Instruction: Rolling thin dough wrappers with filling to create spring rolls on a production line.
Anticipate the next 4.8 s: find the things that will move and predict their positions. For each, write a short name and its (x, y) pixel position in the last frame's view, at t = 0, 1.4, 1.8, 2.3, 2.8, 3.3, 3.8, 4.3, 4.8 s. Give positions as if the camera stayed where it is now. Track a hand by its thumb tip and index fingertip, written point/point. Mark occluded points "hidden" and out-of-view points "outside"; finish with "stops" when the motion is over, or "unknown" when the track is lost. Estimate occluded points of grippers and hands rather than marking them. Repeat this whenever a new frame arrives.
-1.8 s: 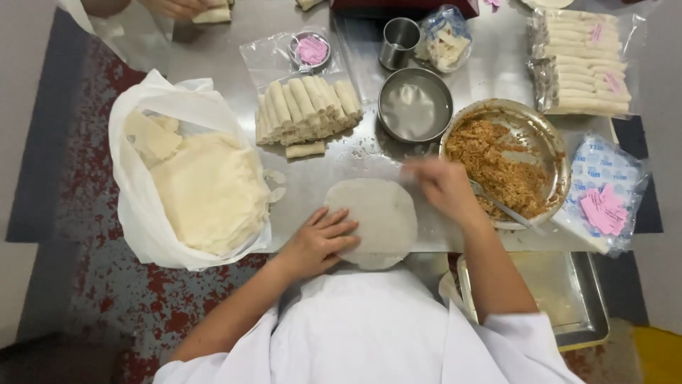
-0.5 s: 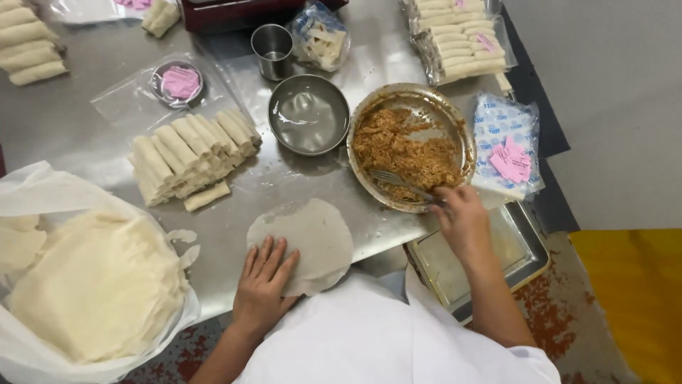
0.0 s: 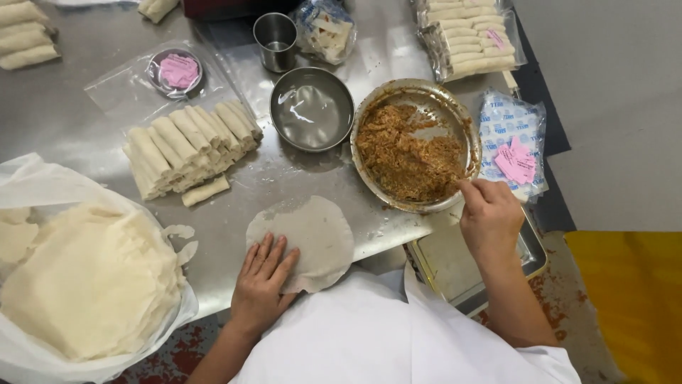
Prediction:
metal fork: (448, 183) (338, 251) (421, 194) stops
thin spring roll wrapper: (300, 243) (300, 245) (300, 245) (298, 235) (301, 241) (301, 238) (284, 239) (300, 232) (303, 241)
left hand: (304, 283)/(296, 251) (296, 289)/(292, 286) (300, 271)/(286, 278) (308, 260)/(309, 237) (286, 267)/(280, 269) (288, 253)/(274, 258) (269, 265)/(268, 263) (300, 260)/(303, 243) (298, 249)/(294, 249)
right hand: (472, 187)/(460, 181) (367, 241)/(361, 242) (454, 196)/(447, 194) (317, 250)/(314, 241) (329, 243)/(338, 245) (340, 245)/(333, 243) (309, 258)/(299, 256) (318, 252)/(307, 242) (322, 253)/(317, 252)

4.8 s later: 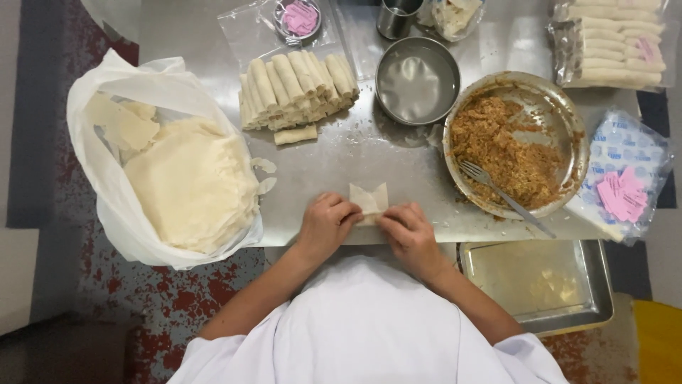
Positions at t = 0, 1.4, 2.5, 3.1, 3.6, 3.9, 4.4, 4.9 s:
thin spring roll wrapper: (369, 206) (360, 187) hidden hidden hidden hidden hidden hidden
thin spring roll wrapper: hidden hidden hidden (354, 199) (375, 186) (369, 191) (373, 191) (382, 136)
left hand: (361, 212)/(358, 212) (355, 196)/(355, 175) (208, 199)/(208, 204) (317, 184)/(327, 173) (355, 211)/(357, 211) (371, 247)/(384, 221) (357, 217)/(356, 216) (359, 131)/(365, 132)
right hand: (383, 223)/(379, 220) (375, 179)/(366, 170) (358, 104)/(356, 100) (412, 172)/(384, 178) (420, 175)/(413, 175) (408, 158)/(392, 161) (408, 139)/(404, 120) (415, 147)/(408, 141)

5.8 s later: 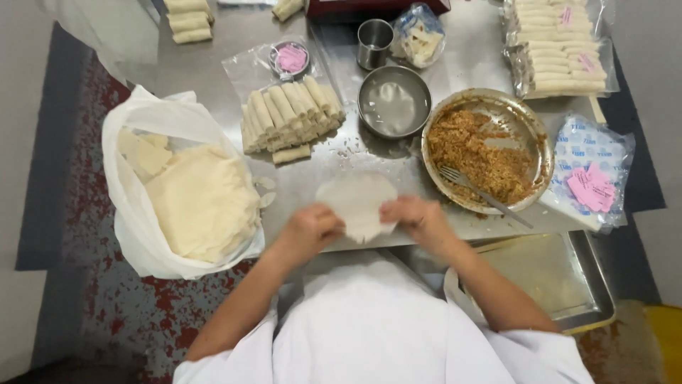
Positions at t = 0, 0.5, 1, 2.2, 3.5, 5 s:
metal fork: (483, 194) (483, 194) (487, 194) (520, 204) (388, 224) (485, 187)
left hand: (342, 233)/(342, 227) (334, 245)/(334, 239) (341, 257)/(346, 231) (353, 247)/(355, 231) (349, 248)/(347, 247) (340, 230)/(337, 228)
right hand: (399, 219)/(381, 217) (482, 268)/(471, 257) (519, 223)/(525, 211) (549, 226)/(528, 208) (416, 225)/(406, 224) (384, 224)/(387, 223)

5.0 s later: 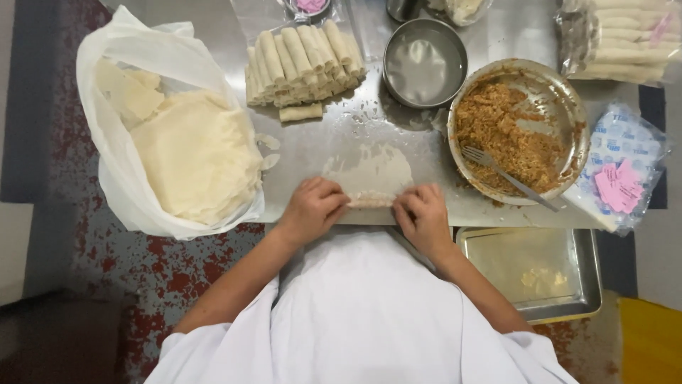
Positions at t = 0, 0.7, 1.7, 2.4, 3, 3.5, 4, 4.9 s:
thin spring roll wrapper: (369, 185) (363, 179) (371, 173) (366, 162) (366, 149) (366, 150) (340, 48) hidden
left hand: (347, 205)/(344, 202) (349, 191)/(338, 189) (363, 199)/(375, 187) (356, 162)/(354, 157) (358, 144)/(359, 131) (359, 165)/(359, 141) (259, 177)/(255, 172) (102, 156)/(121, 150)
right hand: (394, 203)/(397, 203) (377, 198)/(382, 189) (383, 196)/(380, 184) (380, 160)/(378, 156) (372, 157)/(376, 145) (379, 143)/(373, 138) (353, 73)/(354, 49) (359, 168)/(355, 164)

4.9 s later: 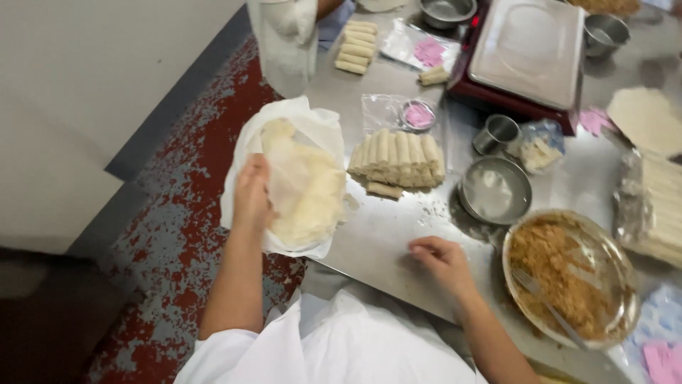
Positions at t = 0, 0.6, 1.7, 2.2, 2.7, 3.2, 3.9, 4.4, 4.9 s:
metal fork: (550, 307) (550, 307) (550, 307) (544, 305) (567, 317) (557, 326) (446, 298) (532, 322) (551, 311)
thin spring roll wrapper: (286, 179) (442, 230) (424, 277) (418, 271) (422, 271) (422, 270) (418, 272) (417, 273) (423, 259)
left hand: (259, 166)/(270, 167) (413, 228)/(419, 219) (398, 296)/(407, 270) (393, 298)/(404, 271) (399, 297)/(408, 270) (401, 297)/(408, 270) (396, 293)/(392, 292) (396, 292)/(393, 290) (423, 280)/(436, 255)
right hand: (416, 249)/(412, 245) (473, 253)/(472, 243) (402, 258)/(414, 226) (554, 338)/(570, 336) (586, 357)/(572, 334) (574, 359)/(566, 341) (467, 307)/(462, 303) (525, 322)/(520, 319) (423, 287)/(430, 268)

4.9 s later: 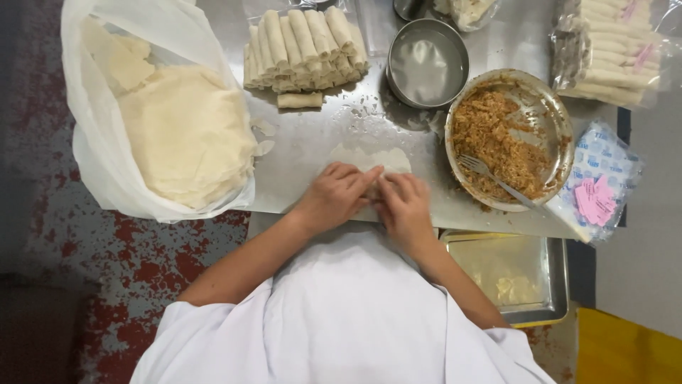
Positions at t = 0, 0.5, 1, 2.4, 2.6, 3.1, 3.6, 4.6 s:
thin spring roll wrapper: (369, 174) (366, 182) (369, 179) (371, 167) (370, 162) (369, 154) (369, 143) (329, 18)
left hand: (373, 198)/(381, 167) (344, 202)/(342, 199) (347, 187)/(332, 186) (364, 165)/(361, 163) (361, 165)/(360, 160) (360, 157)/(366, 142) (361, 156)/(364, 139) (279, 197)/(281, 187)
right hand: (376, 201)/(379, 180) (390, 205)/(390, 205) (404, 203)/(399, 198) (379, 180)/(378, 174) (383, 166)/(380, 160) (375, 153)/(378, 147) (378, 146)/(376, 133) (330, 26)/(342, 18)

